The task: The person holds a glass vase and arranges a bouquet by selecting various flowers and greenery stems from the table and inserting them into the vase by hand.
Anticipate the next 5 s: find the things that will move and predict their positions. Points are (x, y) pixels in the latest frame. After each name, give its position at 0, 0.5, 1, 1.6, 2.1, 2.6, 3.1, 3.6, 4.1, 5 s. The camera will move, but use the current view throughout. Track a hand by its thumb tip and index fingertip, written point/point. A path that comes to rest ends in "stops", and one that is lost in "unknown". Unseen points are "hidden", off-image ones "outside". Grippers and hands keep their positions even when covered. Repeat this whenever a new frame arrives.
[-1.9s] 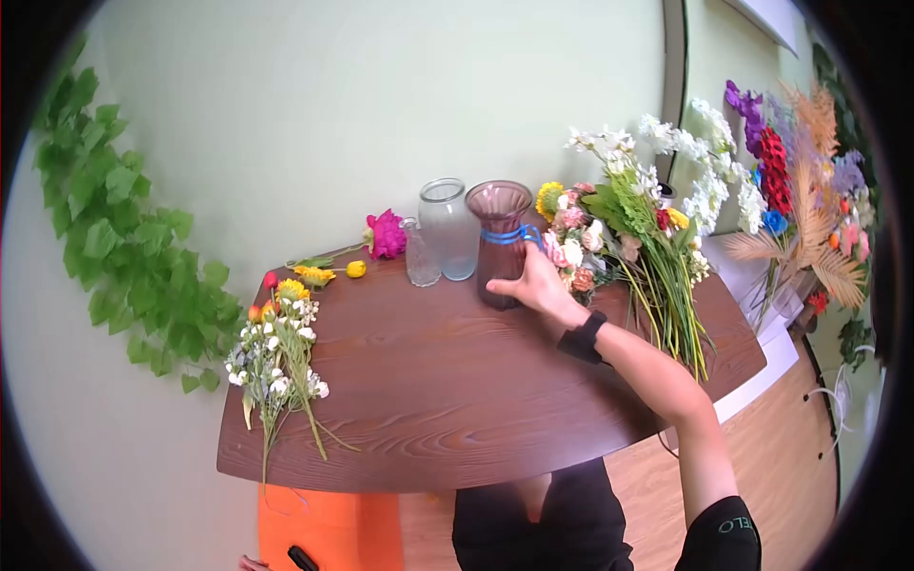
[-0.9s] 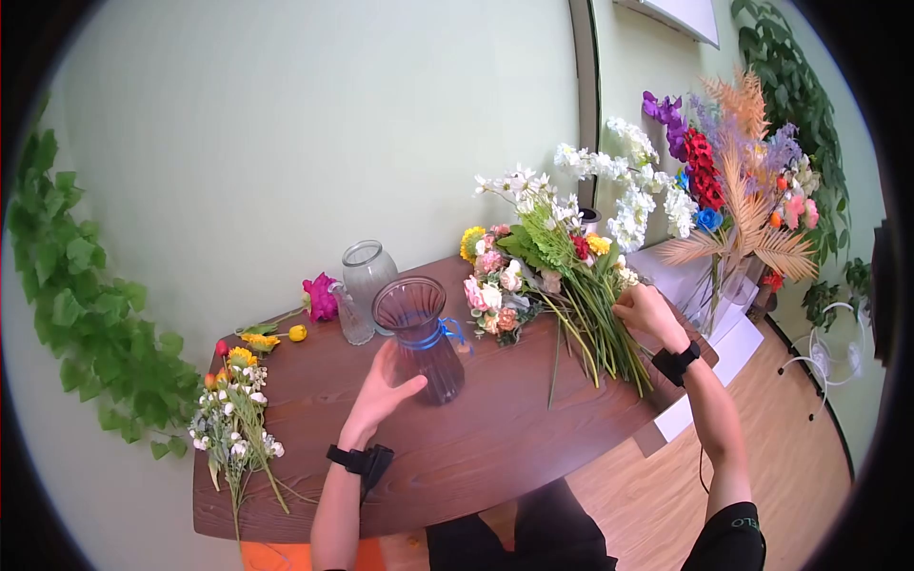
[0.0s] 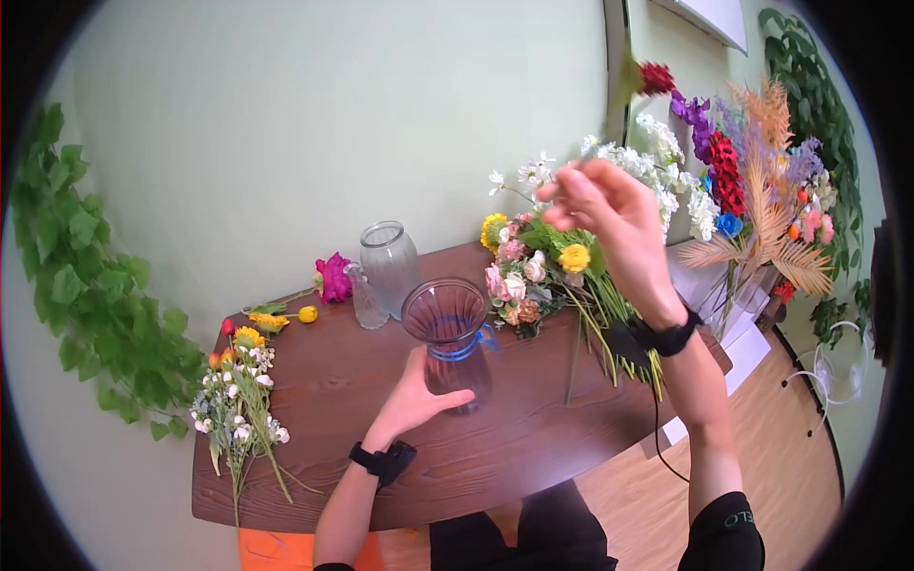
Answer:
red flower stem: (654, 80) (400, 210) (401, 265) (382, 290) stops
yellow flower stem: (574, 258) hidden hidden (552, 223) (621, 38) (400, 251) (380, 261) stops
white rose bunch: (620, 252) (620, 252) (620, 252) (620, 252) (620, 252) (620, 252) (620, 252) (624, 254) (623, 195) (613, 86)
left hand: (470, 392)/(446, 344) (389, 308)/(393, 282) (442, 307)/(431, 292) (411, 327)/(406, 282) (441, 360)/(451, 315) (441, 358)/(449, 318) (440, 355)/(442, 323) (440, 357)/(442, 328) unknown
right hand: (576, 172)/(558, 178) (435, 295)/(436, 290) (553, 279)/(551, 268) (624, 298)/(626, 294) (547, 179)/(528, 194) (462, 290)/(462, 287) (630, 267)/(641, 269) (632, 304)/(640, 302) (634, 262)/(647, 268) (554, 149)/(542, 161)

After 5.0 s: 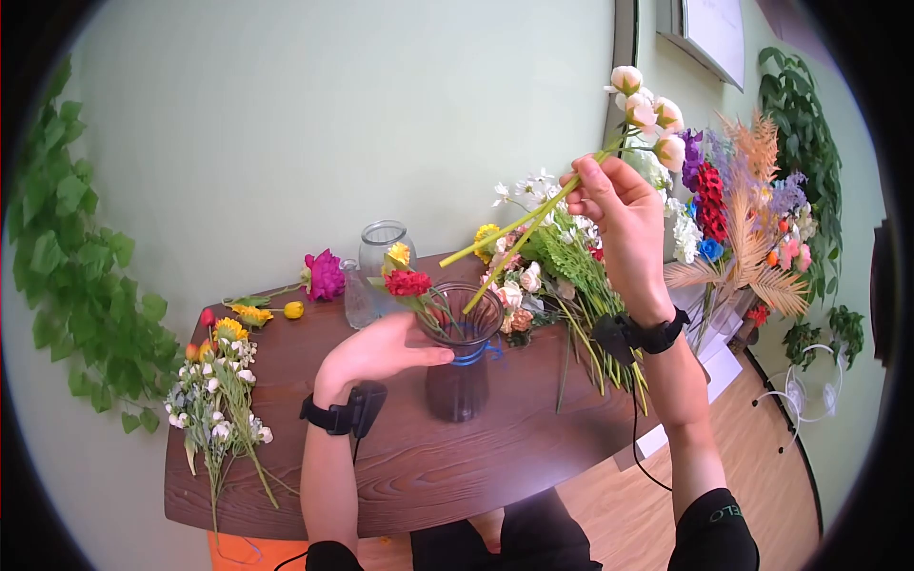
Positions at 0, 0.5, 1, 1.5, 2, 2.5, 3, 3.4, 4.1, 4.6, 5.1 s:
white rose bunch: (643, 117) (485, 179) (452, 248) (453, 275) stops
white daisy and red flower bunch: (559, 207) (559, 207) (559, 207) (559, 207) (558, 213) (604, 187) (619, 135) (737, 107) (596, 104) (482, 174) (439, 214)
right hand: (584, 165)/(570, 175) (490, 262)/(488, 273) (461, 304)/(471, 294) (549, 265)/(556, 261) (609, 305)/(615, 301) (620, 263)/(623, 263) (622, 221)/(618, 201) (662, 158)/(649, 137) (543, 202)/(529, 187) (481, 271)/(476, 270) (474, 287)/(467, 272)

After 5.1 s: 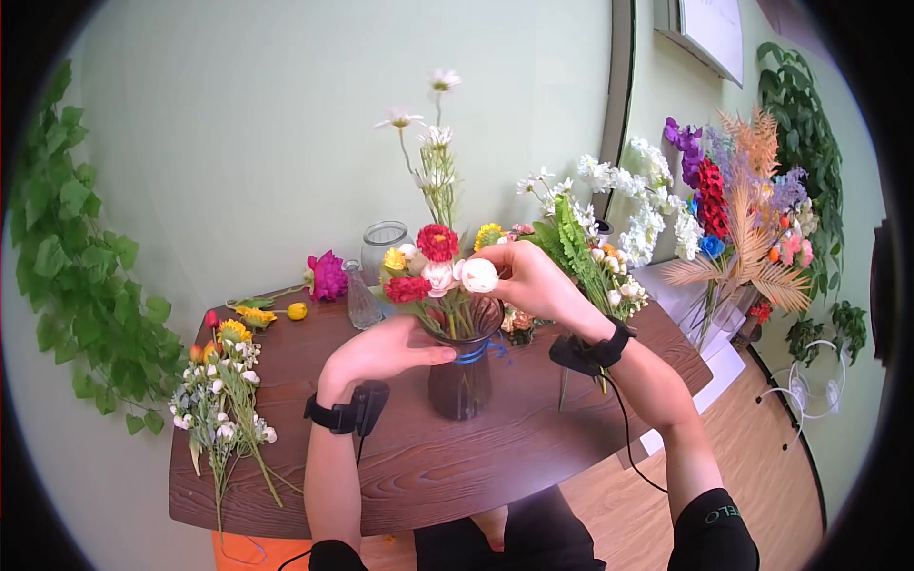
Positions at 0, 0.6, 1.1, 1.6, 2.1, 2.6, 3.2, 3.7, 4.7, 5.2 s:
green fern bunch: (570, 240) (570, 240) (571, 245) (578, 184) (574, 90) (583, 40) (566, 47) (600, 44) (557, 105) (512, 166)
right hand: (475, 286)/(467, 272) (597, 259)/(596, 256) (603, 322)/(614, 306) (613, 282)/(611, 273) (597, 215)/(587, 206) (578, 171)/(563, 157) (573, 186)/(564, 171) (570, 167)/(558, 156) (532, 234)/(526, 224) (500, 286)/(500, 277)

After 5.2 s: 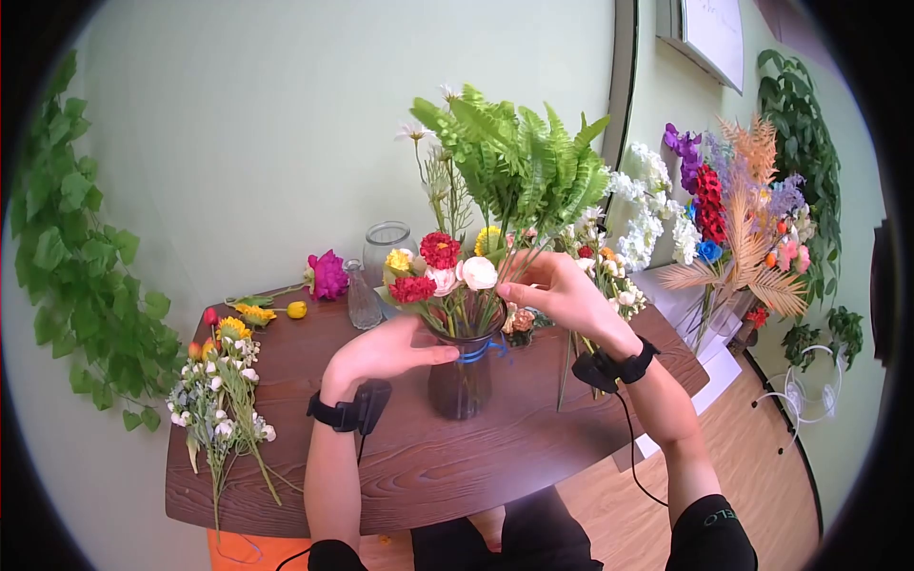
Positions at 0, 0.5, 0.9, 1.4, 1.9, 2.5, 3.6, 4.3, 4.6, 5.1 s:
green fern bunch: (517, 168) (496, 214) (513, 225) stops
white daisy stem: hidden hidden hidden (592, 231) (585, 217) (750, 99) (386, 220) (376, 215) stops
cream rose stem: hidden hidden hidden hidden hidden hidden hidden (598, 292) (578, 273) (738, 233)
right hand: (502, 286)/(503, 277) (496, 286)/(500, 278) (528, 303)/(525, 281) (611, 297)/(617, 301) (596, 281)/(602, 282) (649, 206)/(631, 197) (495, 315)/(487, 302) (580, 331)/(584, 327) (585, 301)/(587, 301) (648, 250)/(637, 234)

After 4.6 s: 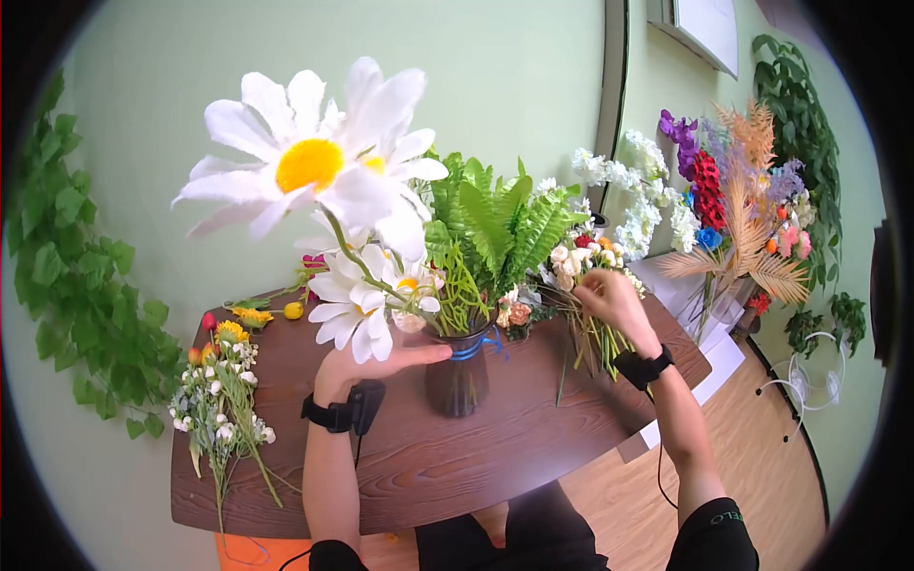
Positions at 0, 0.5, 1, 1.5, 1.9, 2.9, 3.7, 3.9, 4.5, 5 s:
cream rose stem: (574, 264) (738, 222) (567, 224) (543, 295) (514, 302) (460, 291) stops
pale pink rose stem: hidden hidden hidden hidden (612, 292) (618, 292) (729, 112) (788, 176) (682, 340) (363, 415)
left hand: (449, 352)/(448, 305) (450, 352)/(450, 308) (448, 352)/(452, 317) (449, 353)/(452, 319) (447, 355)/(450, 320) (444, 357)/(445, 312) (447, 359)/(450, 311) (444, 356)/(447, 312) (444, 354)/(434, 322) (438, 360)/(445, 330)
right hand: (581, 293)/(584, 293) (641, 241)/(629, 224) (496, 297)/(484, 300) (488, 317)/(489, 311) (499, 317)/(495, 304) (612, 327)/(618, 326) (643, 253)/(637, 237) (618, 255)/(611, 239) (505, 317)/(496, 305) (486, 358)/(471, 318)

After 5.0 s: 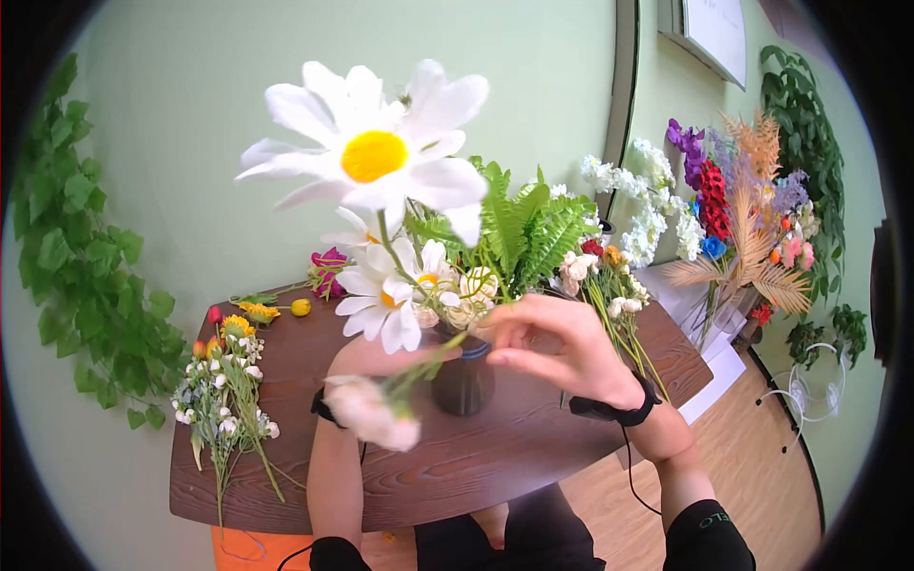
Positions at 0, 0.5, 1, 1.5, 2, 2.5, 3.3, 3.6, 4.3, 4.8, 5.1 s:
purple glass vase with blue ribbon: (464, 375) (456, 404) (466, 404) (461, 394) (471, 374) (470, 373) (473, 374) (474, 373) (472, 373) (468, 383) (467, 381)
pale pink rose stem: (374, 410) (319, 393) (438, 383) (439, 364) (438, 348) stops
pale pink rose bunch: (624, 305) (624, 305) (624, 305) (624, 305) (624, 305) (627, 305) (659, 222) (766, 201) (774, 274) (760, 286) (566, 238)
left hand: (448, 358)/(455, 329) (448, 355)/(456, 324) (444, 352)/(453, 327) (438, 354)/(447, 326) (436, 351)/(431, 337) (428, 351)/(428, 333) (435, 349)/(433, 335) (435, 349)/(435, 334) (442, 356)/(440, 330) (441, 356)/(441, 335) (449, 355)/(449, 332)
right hand: (498, 356)/(485, 316) (443, 360)/(418, 331) (483, 344)/(476, 326) (480, 350)/(463, 333) (628, 292)/(630, 290) (631, 331)/(635, 329) (650, 263)/(648, 259) (717, 230)/(709, 210) (667, 281)/(664, 258) (639, 269)/(637, 257) (543, 285)/(532, 261)

